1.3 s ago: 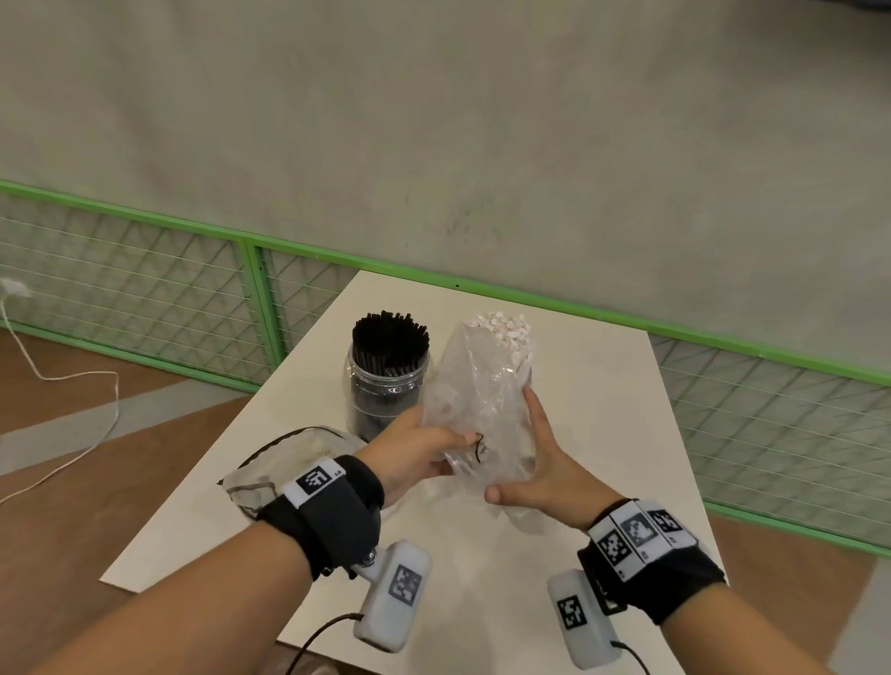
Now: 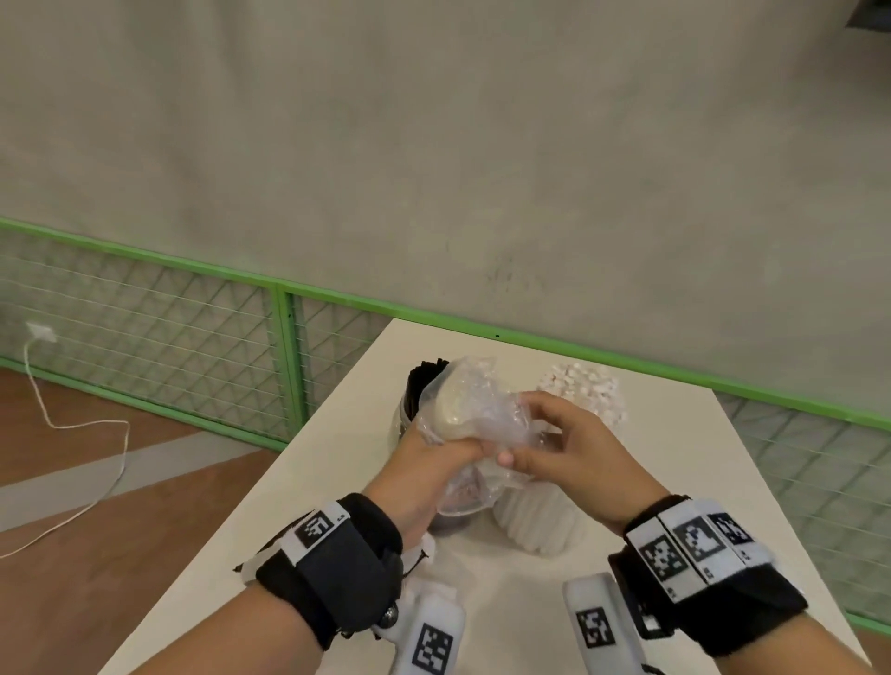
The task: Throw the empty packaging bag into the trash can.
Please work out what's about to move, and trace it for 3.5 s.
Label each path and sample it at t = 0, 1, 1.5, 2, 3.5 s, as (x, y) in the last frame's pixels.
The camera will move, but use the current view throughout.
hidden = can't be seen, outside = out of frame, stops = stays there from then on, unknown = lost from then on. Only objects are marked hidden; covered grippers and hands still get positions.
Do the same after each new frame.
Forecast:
translucent plastic bag with black markings: (253, 566) (253, 566) hidden hidden outside

